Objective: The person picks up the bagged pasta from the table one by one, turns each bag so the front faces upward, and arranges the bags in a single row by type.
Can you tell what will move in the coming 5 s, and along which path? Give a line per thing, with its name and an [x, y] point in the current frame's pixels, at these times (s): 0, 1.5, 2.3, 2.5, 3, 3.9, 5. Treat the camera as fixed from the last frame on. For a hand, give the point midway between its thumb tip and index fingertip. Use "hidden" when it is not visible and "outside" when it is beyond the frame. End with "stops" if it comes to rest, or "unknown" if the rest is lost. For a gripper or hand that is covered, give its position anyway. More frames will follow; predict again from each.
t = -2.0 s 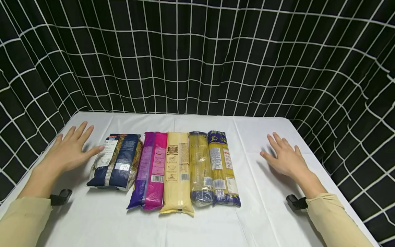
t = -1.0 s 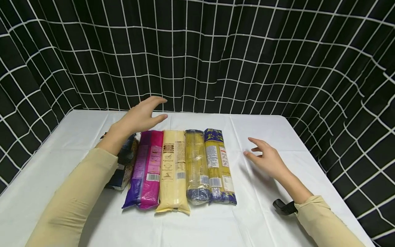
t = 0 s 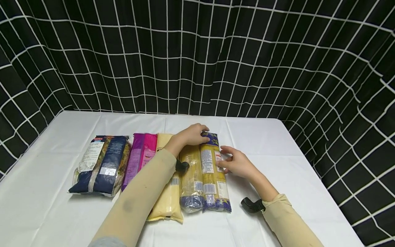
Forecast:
yellow spaghetti bag with patterned blue ends: [214, 170] [215, 165] [215, 168] [215, 168] [215, 167] [214, 166] [226, 149]
left hand: [217, 133] [217, 124] [217, 125] [218, 124] [221, 122] [222, 126] [221, 117]
right hand: [225, 151] [227, 142] [226, 138] [226, 137] [227, 137] [233, 132] [239, 131]

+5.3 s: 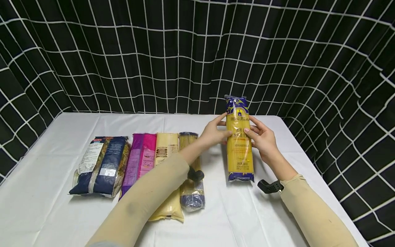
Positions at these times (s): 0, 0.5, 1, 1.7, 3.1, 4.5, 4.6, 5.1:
yellow spaghetti bag with patterned blue ends: [239, 139] [261, 136] [263, 142] stops
left hand: [235, 122] [255, 125] [259, 133] [253, 131] [199, 136] [202, 121] stops
right hand: [251, 122] [267, 122] [270, 129] [269, 131] [203, 156] [207, 140] [206, 141] [210, 135]

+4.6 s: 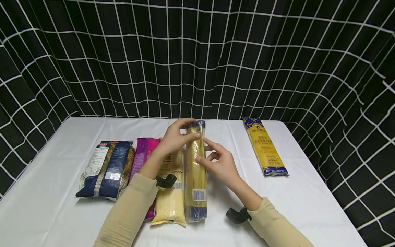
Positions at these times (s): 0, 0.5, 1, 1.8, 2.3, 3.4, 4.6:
clear La Sicilia spaghetti bag: [196, 171] [195, 170] [196, 168] [203, 166] [198, 161] [209, 152] [242, 143]
left hand: [206, 127] [203, 127] [205, 125] [209, 125] [201, 121] [210, 125] [238, 124]
right hand: [209, 146] [212, 140] [214, 139] [215, 137] [219, 135] [226, 134] [252, 127]

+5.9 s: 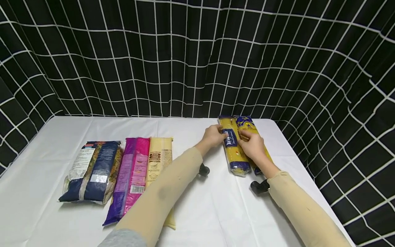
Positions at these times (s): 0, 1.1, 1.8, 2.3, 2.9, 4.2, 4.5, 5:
cream pasta bag: [159, 167] [159, 167] [150, 187] [149, 186] [153, 180] [155, 166] [154, 168] [168, 162]
left hand: [230, 129] [173, 134] [175, 141] [174, 133] [177, 121] [174, 113] [175, 113] [178, 110]
right hand: [244, 133] [175, 168] [173, 169] [181, 155] [184, 148] [191, 136] [189, 137] [194, 134]

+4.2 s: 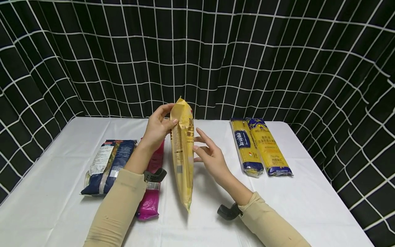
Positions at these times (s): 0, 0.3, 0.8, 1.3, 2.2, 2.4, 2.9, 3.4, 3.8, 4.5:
cream pasta bag: [183, 154] [183, 154] [194, 149] [191, 149] [198, 149] [204, 146] [217, 144] [227, 141] stops
left hand: [187, 114] [189, 113] [192, 111] [198, 118] [201, 121] [206, 126] [217, 125] [225, 125] [226, 129] [222, 133]
right hand: [204, 136] [202, 137] [208, 134] [207, 134] [217, 133] [222, 131] [232, 129] [239, 128] [238, 131] [237, 137]

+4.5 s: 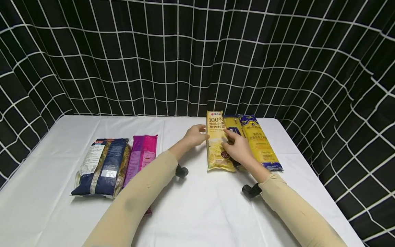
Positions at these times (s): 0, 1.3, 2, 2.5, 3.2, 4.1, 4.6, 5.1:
pink and purple pasta bag: [138, 165] [137, 175] [140, 175] [140, 171] [143, 167] [150, 165] stops
left hand: [215, 130] [156, 139] [160, 137] [162, 128] [164, 124] [171, 121] stops
right hand: [230, 134] [156, 172] [167, 155] [169, 149] [172, 146] [172, 143] [176, 136] [176, 135]

